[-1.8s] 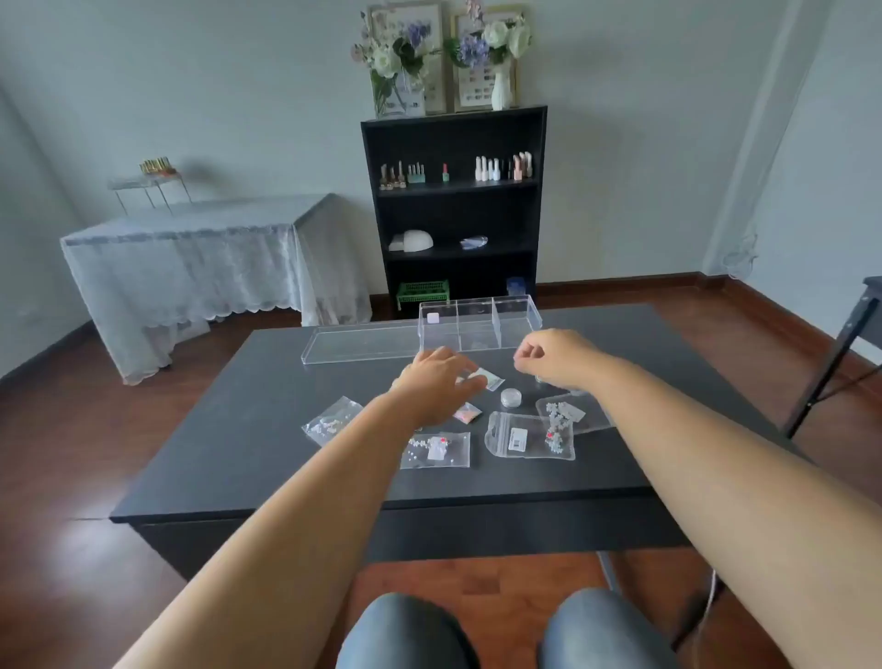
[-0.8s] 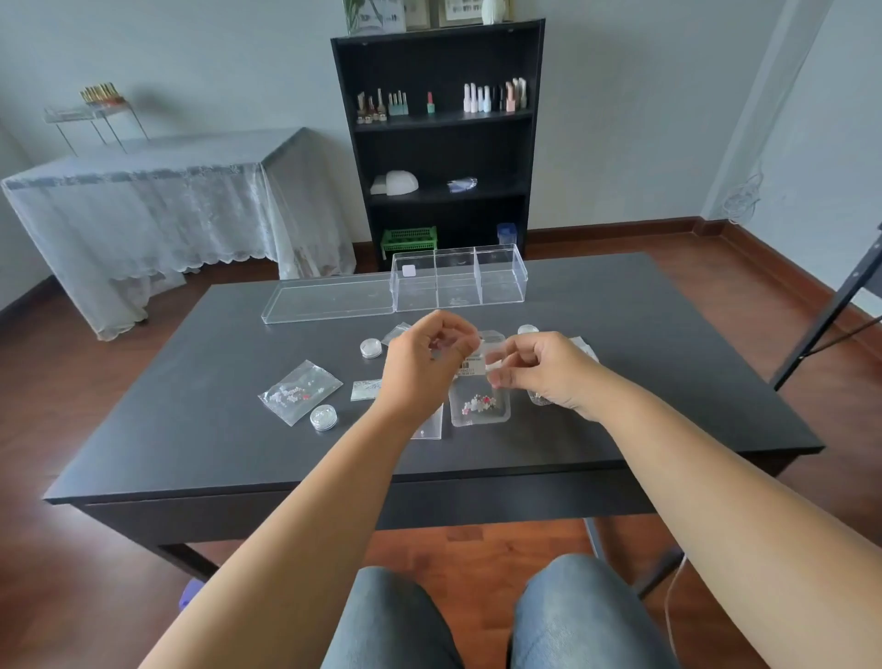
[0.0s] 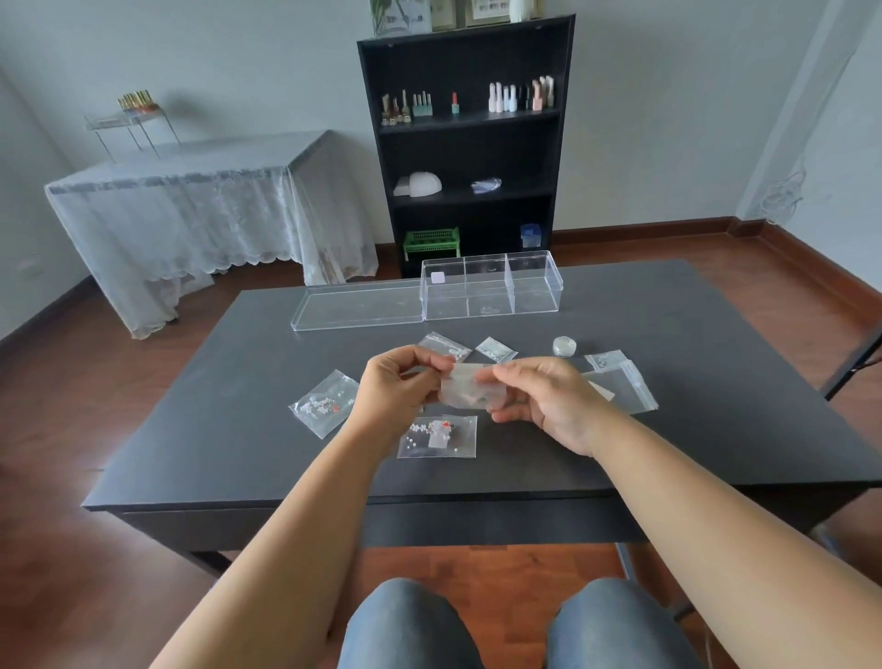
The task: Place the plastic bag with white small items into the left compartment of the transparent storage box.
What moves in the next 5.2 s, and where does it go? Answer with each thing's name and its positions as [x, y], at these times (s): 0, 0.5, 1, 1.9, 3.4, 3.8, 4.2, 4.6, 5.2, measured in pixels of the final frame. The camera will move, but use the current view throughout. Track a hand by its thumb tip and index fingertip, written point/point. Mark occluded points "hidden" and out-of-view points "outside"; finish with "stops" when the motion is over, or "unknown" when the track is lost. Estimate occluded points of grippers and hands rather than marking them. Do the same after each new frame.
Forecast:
zip pouch with colorful charms: [471, 388] [477, 361] [619, 330] [677, 355] [532, 262] [534, 280] [539, 292] [529, 286] [460, 281]
zip pouch with white pieces: [620, 389] [620, 389] [620, 389] [612, 376] [446, 258] [447, 268] [454, 288] [454, 300] [450, 306]
left hand: [440, 375]/[451, 374] [362, 371]/[368, 357] [559, 383]/[566, 369] [575, 366]/[597, 356] [437, 262]/[424, 238] [432, 259]/[455, 243] [454, 279]/[452, 269] [456, 292]/[447, 285] [447, 292]/[442, 277]
right hand: [494, 375]/[478, 383] [496, 369]/[488, 359] [637, 347]/[636, 329] [698, 369]/[701, 352] [551, 269]/[546, 251] [550, 281]/[547, 266] [554, 296]/[549, 279] [544, 289]/[541, 271] [473, 263]/[460, 253]

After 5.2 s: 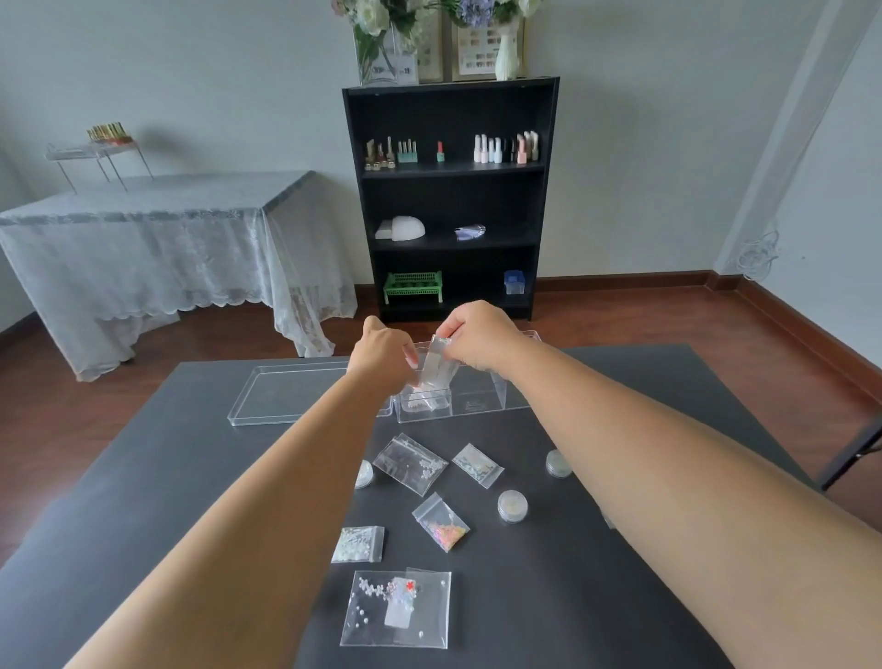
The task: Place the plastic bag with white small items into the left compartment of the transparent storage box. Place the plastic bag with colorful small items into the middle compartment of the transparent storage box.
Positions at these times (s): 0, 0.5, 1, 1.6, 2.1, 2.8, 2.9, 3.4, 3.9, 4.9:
zip pouch with colorful charms: [436, 372] [423, 382] [419, 380] [410, 383] [410, 383] [410, 383] [410, 383] [410, 383] [410, 383] hidden
clear bag with white bits and red-marked label: [397, 608] [397, 608] [397, 608] [397, 608] [398, 607] [347, 446] [338, 439] [341, 395] [396, 354] [429, 369]
clear bag with tiny pale beads: [411, 463] [411, 463] [411, 463] [411, 463] [398, 453] [411, 460] [409, 462] [461, 396] [445, 344] [445, 356]
left hand: [420, 380]/[415, 360] [399, 352]/[411, 352] [387, 359]/[392, 356] [370, 441]/[379, 434] [408, 638]/[410, 546] [333, 452]/[350, 452] [325, 446]/[344, 438] [331, 388]/[333, 392] [382, 346]/[389, 352] [403, 355]/[404, 352]
right hand: [451, 351]/[436, 339] [435, 384]/[423, 371] [427, 358]/[426, 358] [450, 449]/[441, 453] [396, 477]/[430, 485] [421, 487]/[428, 456] [423, 486]/[427, 458] [451, 394]/[456, 390] [452, 355]/[461, 360] [457, 355]/[448, 335]

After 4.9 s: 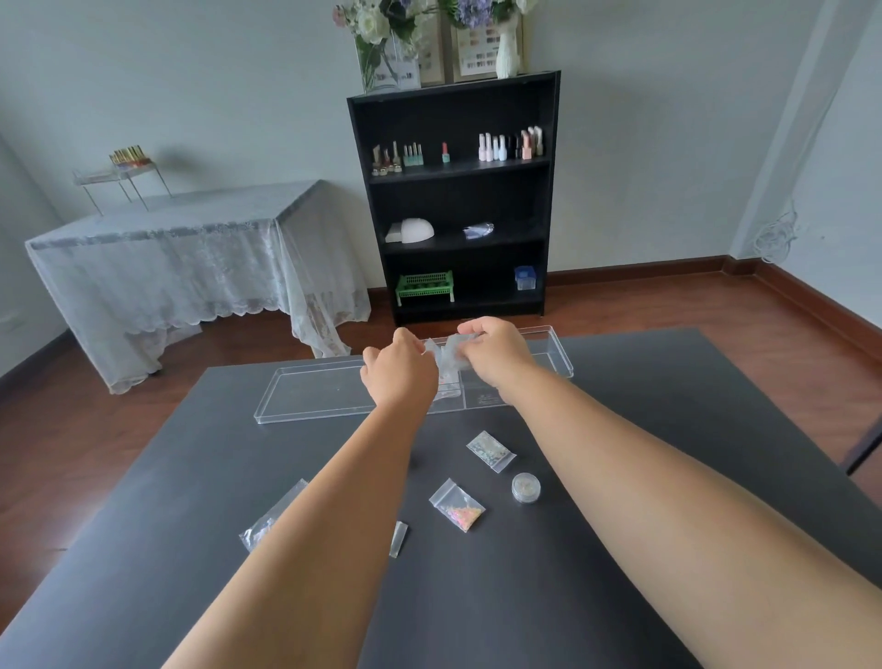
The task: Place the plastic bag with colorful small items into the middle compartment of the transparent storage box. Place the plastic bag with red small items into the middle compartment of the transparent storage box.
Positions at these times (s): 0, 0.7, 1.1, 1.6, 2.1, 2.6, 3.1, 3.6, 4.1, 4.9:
zip pouch with colorful charms: hidden hidden hidden hidden hidden hidden hidden hidden [430, 365] [384, 322]
clear bag with white bits and red-marked label: [441, 361] [426, 365] [423, 368] [430, 373] [430, 373] [430, 373] [430, 373] hidden hidden hidden
clear bag with red and silver charms: [273, 519] [273, 519] [273, 519] [273, 519] [273, 519] [271, 551] [355, 382] [434, 372] [438, 377] [439, 364]
clear bag with tiny pale beads: [456, 349] [438, 368] [439, 375] [439, 380] hidden hidden hidden hidden hidden hidden
left hand: [416, 349]/[417, 347] [410, 375]/[410, 344] [407, 380]/[412, 343] [417, 361]/[414, 333] [337, 388]/[336, 372] [306, 538]/[289, 492] [371, 359]/[361, 385] [437, 367]/[400, 334] [441, 351]/[412, 336] [373, 291]/[363, 303]
right hand: [468, 347]/[458, 328] [446, 374]/[451, 357] [432, 387]/[450, 355] [433, 367]/[446, 360] [451, 358]/[448, 365] [466, 378]/[455, 381] [499, 391]/[503, 363] [505, 405]/[501, 369] [504, 408]/[503, 379] [500, 408]/[503, 385]

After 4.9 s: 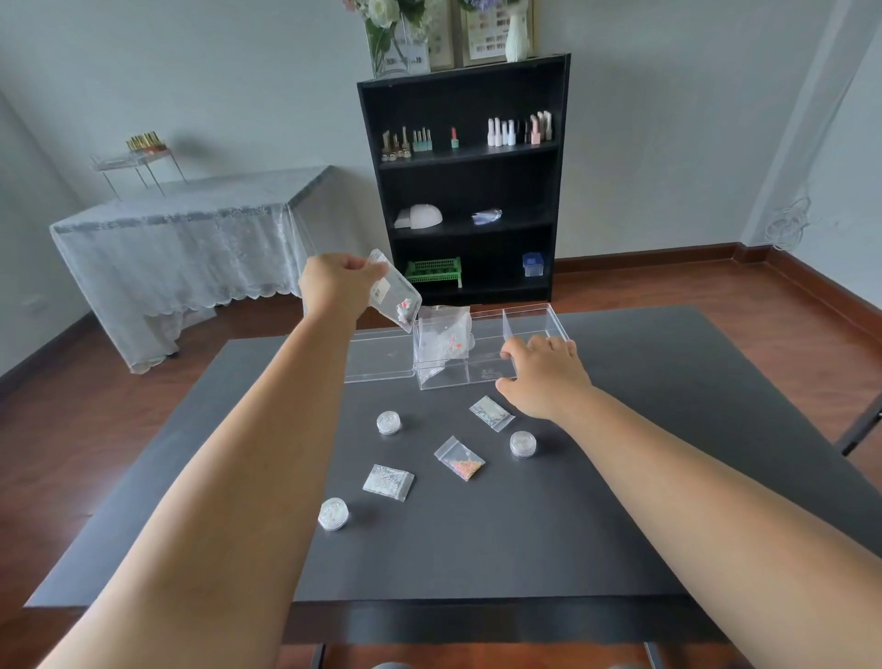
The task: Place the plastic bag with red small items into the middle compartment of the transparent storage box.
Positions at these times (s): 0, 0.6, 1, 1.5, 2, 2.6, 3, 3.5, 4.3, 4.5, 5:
zip pouch with colorful charms: [394, 291] [389, 279] [413, 316] [405, 312] [411, 289] [379, 291] [381, 304] [406, 311] [435, 332] [432, 333] [434, 345]
clear bag with white bits and red-marked label: hidden hidden hidden [451, 315] [492, 272] [437, 332] [436, 353] [435, 357] hidden hidden hidden
left hand: [384, 263]/[374, 274] [367, 262]/[364, 270] [398, 296]/[400, 300] [384, 288]/[386, 294] [376, 272]/[381, 275] [342, 275]/[349, 277] [343, 288]/[352, 285] [372, 297]/[383, 293] [413, 340]/[422, 341] [411, 345]/[422, 340] [406, 342]/[416, 333]
right hand: [501, 374]/[505, 354] [449, 332]/[455, 325] [442, 341]/[472, 306] [472, 304]/[470, 290] [523, 261]/[518, 251] [461, 304]/[459, 312] [463, 325]/[457, 335] [434, 276]/[430, 296] [452, 336]/[447, 314] [443, 343]/[450, 315] [438, 360]/[455, 309]

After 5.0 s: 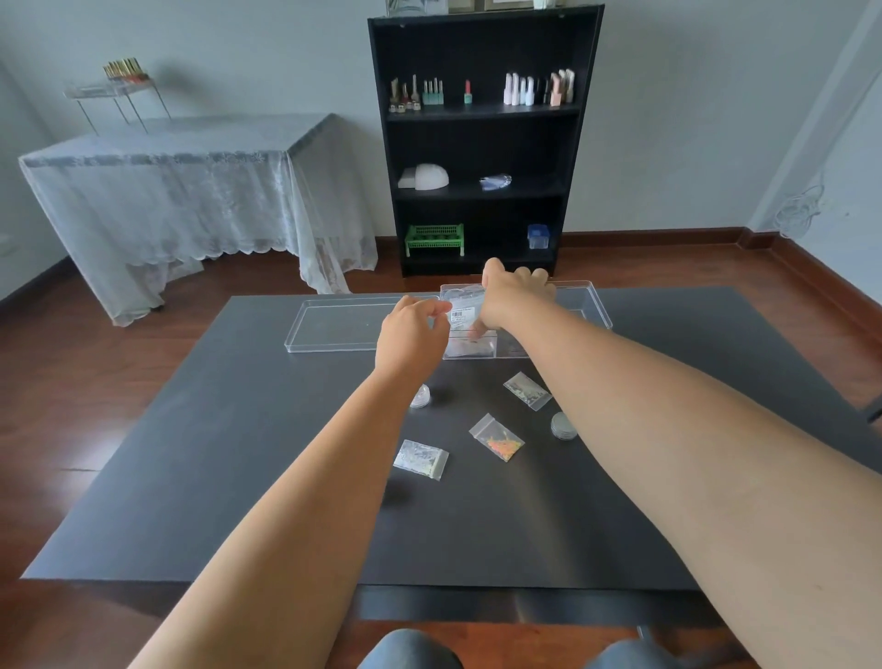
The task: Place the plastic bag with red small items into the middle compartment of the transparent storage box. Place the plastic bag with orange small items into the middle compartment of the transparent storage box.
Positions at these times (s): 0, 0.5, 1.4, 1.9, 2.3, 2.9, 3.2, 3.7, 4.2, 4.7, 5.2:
small bag of multicolored glitter: [526, 390] [526, 390] [520, 388] [562, 341] [557, 306] [525, 332] stops
small bag of orange pieces: [496, 437] [496, 437] [496, 437] [505, 431] [498, 433] [507, 388] [507, 407] [501, 409] [501, 409] [507, 405] [516, 356]
small bag of silvery white sequins: [422, 459] [422, 459] [445, 458] [480, 432] [474, 435] [488, 399] [482, 396] [499, 308] [503, 306] [529, 339] [529, 339]
small bag of silver-blue pieces: hidden hidden [670, 429] [670, 429] [670, 429] [670, 429] [666, 428] [650, 363] [550, 289] [532, 338] hidden
left hand: [437, 310]/[446, 300] [437, 303]/[443, 300] [453, 477]/[448, 456] [509, 468]/[498, 419] [506, 465]/[488, 429] [520, 395]/[494, 385] [514, 393]/[492, 361] [517, 295]/[490, 289] [516, 284]/[509, 285] [524, 420]/[505, 387] [517, 348]/[501, 360]
right hand: [468, 331]/[487, 277] [501, 301]/[487, 289] [519, 400]/[518, 388] [555, 356]/[562, 346] [560, 309]/[565, 310] [626, 348]/[625, 336] [650, 438]/[648, 399] [631, 366]/[642, 370] [552, 291]/[556, 278] [594, 321]/[586, 320] [590, 323]/[582, 327]

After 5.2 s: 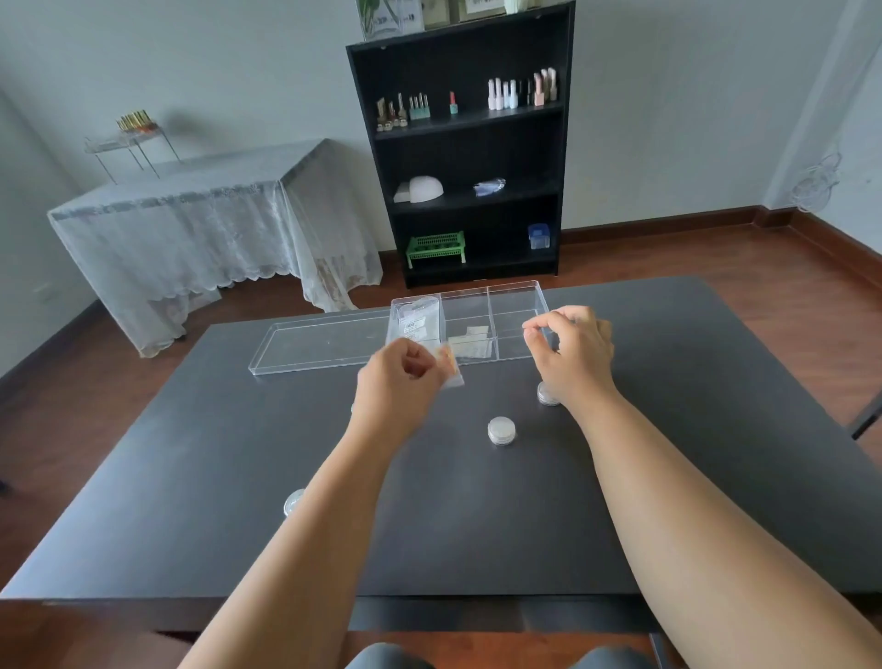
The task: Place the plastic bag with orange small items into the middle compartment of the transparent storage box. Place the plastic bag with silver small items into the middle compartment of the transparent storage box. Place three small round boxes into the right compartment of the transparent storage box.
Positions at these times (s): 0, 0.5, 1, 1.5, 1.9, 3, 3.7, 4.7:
small bag of orange pieces: [446, 366] [471, 340] stops
small round clear jar: [502, 430] [502, 430] [502, 430] [521, 324] [530, 339] [519, 348] stops
small round clear jar: [546, 393] [546, 393] [546, 392] [558, 384] [555, 381] [507, 332] [501, 341] [501, 341]
small round clear jar: [363, 409] [363, 409] [363, 409] [363, 409] [363, 409] [363, 409] [363, 409] [523, 393]
small round clear jar: [294, 503] [294, 503] [294, 503] [294, 503] [294, 503] [294, 503] hidden [387, 401]
left hand: [447, 358]/[431, 371] [446, 330]/[446, 313] [527, 446]/[524, 406] [533, 326]/[526, 317] [527, 314]/[516, 325] [468, 334]/[470, 321] [350, 444]/[340, 415] [396, 414]/[400, 395]
right hand: [532, 326]/[528, 330] [532, 328]/[527, 329] [537, 388]/[568, 377] [549, 390]/[567, 385] [545, 386]/[565, 386] [494, 321]/[510, 327] [425, 380]/[407, 377] [511, 398]/[514, 382]

